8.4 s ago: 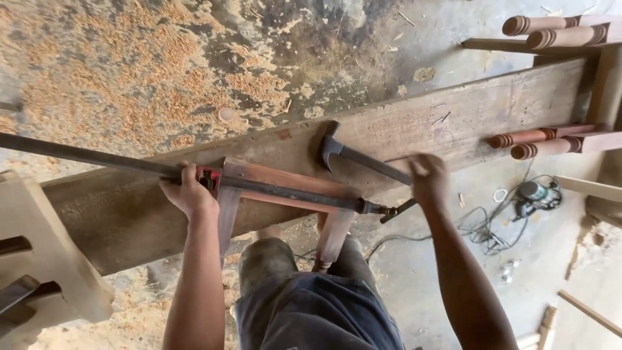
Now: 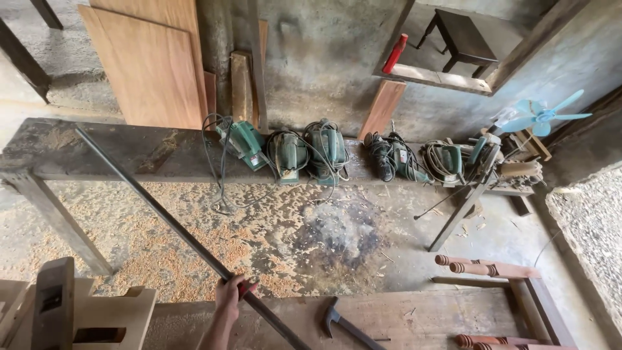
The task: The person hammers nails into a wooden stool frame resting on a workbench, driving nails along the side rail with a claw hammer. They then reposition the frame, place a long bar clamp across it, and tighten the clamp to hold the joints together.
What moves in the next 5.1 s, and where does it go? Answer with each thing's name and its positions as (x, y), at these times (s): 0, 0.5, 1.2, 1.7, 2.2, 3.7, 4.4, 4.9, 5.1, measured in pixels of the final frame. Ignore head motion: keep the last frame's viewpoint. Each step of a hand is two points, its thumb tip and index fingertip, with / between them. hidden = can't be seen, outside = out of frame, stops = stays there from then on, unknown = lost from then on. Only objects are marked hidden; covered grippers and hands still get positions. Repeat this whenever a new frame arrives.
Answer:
claw hammer: (350, 329) (350, 329) (350, 329) (350, 329) (350, 329) (350, 329) (323, 274) (277, 281) (279, 284)
long bar clamp with red jaw: (238, 285) (188, 258) (108, 244) (117, 250) (146, 267) stops
wooden stool frame with two turned legs: hidden hidden (270, 345) (295, 345) (292, 349) (295, 320) (290, 298) stops
left hand: (242, 273)/(239, 275) (222, 266)/(234, 268) (170, 312)/(164, 321) (174, 328)/(157, 328) (231, 346)/(207, 317) (252, 301)/(231, 309) (235, 289)/(235, 296) (236, 296)/(236, 302) (238, 300)/(237, 305)

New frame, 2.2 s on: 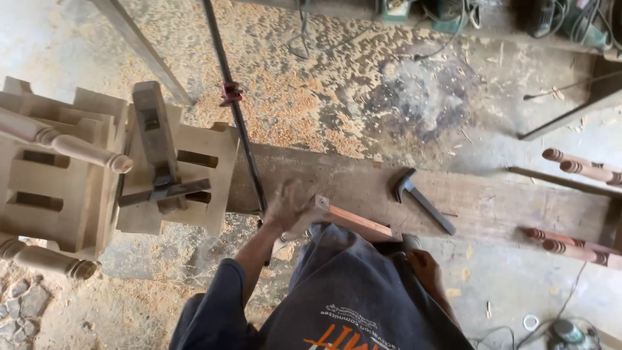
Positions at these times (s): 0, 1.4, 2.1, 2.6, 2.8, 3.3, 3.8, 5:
claw hammer: (423, 200) (423, 200) (412, 165) (372, 159) (373, 161) (358, 166) (364, 158) (376, 152)
wooden stool frame with two turned legs: (360, 223) (370, 200) (370, 179) (367, 181) (367, 181) (371, 185) (363, 181) (364, 178)
left hand: (310, 206)/(291, 178) (332, 174)/(310, 176) (319, 160)/(316, 166) (318, 166)/(316, 171) stops
right hand: (410, 252)/(412, 249) (442, 203)/(451, 192) (430, 184)/(439, 176) (378, 199)/(374, 201) (372, 200)/(370, 206) (361, 204)/(362, 207) (370, 200)/(374, 205) (389, 186)/(387, 182)

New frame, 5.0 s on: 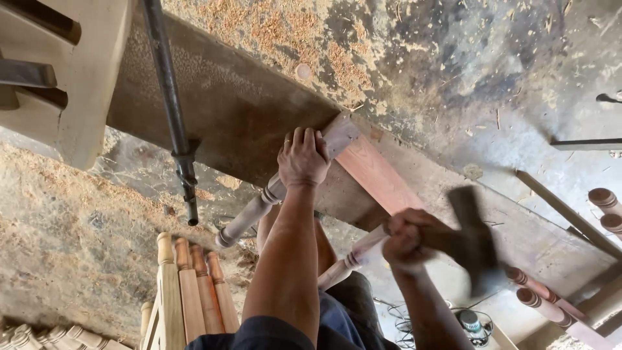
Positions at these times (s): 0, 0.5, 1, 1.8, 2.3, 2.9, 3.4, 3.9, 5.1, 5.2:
claw hammer: (455, 243) (416, 224) (368, 177) (416, 281) (405, 261) (425, 276) (418, 285) (403, 315) (423, 288) (427, 286)
wooden stool frame with two turned legs: (379, 177) (372, 175) (376, 177) (360, 176) (358, 174) (358, 173) (361, 173) (340, 150) stops
dark metal nail punch: (469, 224) (469, 224) (469, 224) (469, 224) (469, 224) (469, 224) (469, 224) (469, 224) (407, 204) (406, 203)
left hand: (318, 133)/(313, 139) (317, 134)/(312, 142) (318, 134)/(312, 142) (412, 172)/(390, 172) (411, 169)/(389, 171) (411, 168)/(390, 169) (415, 172)/(390, 174) (478, 233)/(464, 223) (409, 213)/(408, 208) (407, 210)/(408, 206)
right hand: (416, 224)/(415, 213) (380, 198)/(383, 202) (364, 193)/(372, 195) (403, 288)/(399, 291) (400, 266)/(405, 267) (413, 279)/(411, 293) (410, 291)/(405, 296) (399, 318)/(390, 330) (407, 297)/(402, 300) (411, 293)/(406, 297)

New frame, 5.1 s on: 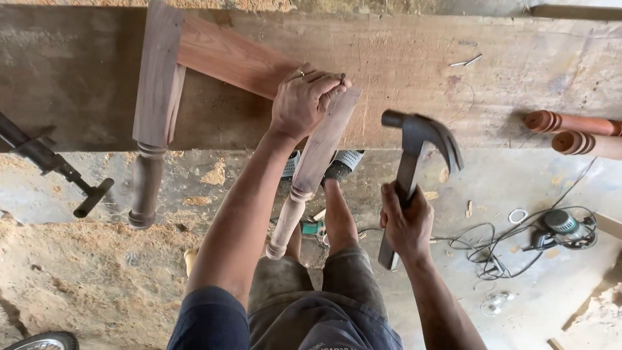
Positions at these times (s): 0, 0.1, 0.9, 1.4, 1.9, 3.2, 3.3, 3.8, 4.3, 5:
claw hammer: (408, 170) (409, 164) (435, 130) (426, 131) (419, 154) (393, 162) (393, 160) (388, 162) (428, 201) (404, 156)
dark metal nail punch: (342, 78) (343, 78) (348, 86) (345, 86) (337, 100) (346, 107) stops
left hand: (345, 86)/(344, 82) (344, 85)/(345, 81) (342, 89)/(347, 82) (340, 92)/(343, 88) (334, 102)/(338, 99) (334, 106)/(349, 103) (335, 106)/(348, 104) (335, 107)/(348, 104) (335, 108)/(347, 104) (332, 111)/(344, 108)
right hand: (387, 186)/(387, 195) (385, 178)/(387, 188) (415, 157)/(421, 146) (405, 155)/(423, 147) (403, 176)/(408, 185) (381, 181)/(387, 184) (381, 181)/(387, 184) (377, 179)/(385, 179) (398, 205)/(396, 217) (389, 176)/(398, 183)

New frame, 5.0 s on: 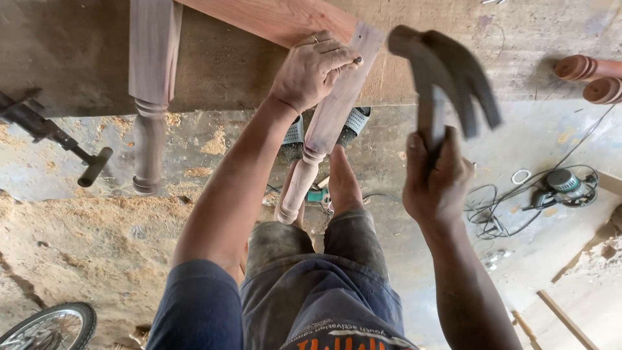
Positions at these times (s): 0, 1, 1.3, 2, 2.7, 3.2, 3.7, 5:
claw hammer: (432, 112) (274, 56) (177, 24) (125, 3) outside outside outside outside
wooden stool frame with two turned legs: (269, 16) (179, 7) (157, 24) stops
dark metal nail punch: (358, 61) outside outside outside outside outside outside outside
left hand: (343, 66)/(357, 62) outside outside outside outside outside (117, 7)/outside outside
right hand: (415, 135)/(423, 144) (273, 90)/(287, 101) (181, 65)/(206, 72) (131, 44)/(137, 11) (160, 32)/(181, 28) (155, 29)/(178, 17) (125, 44)/(149, 26) (176, 22)/(209, 28)

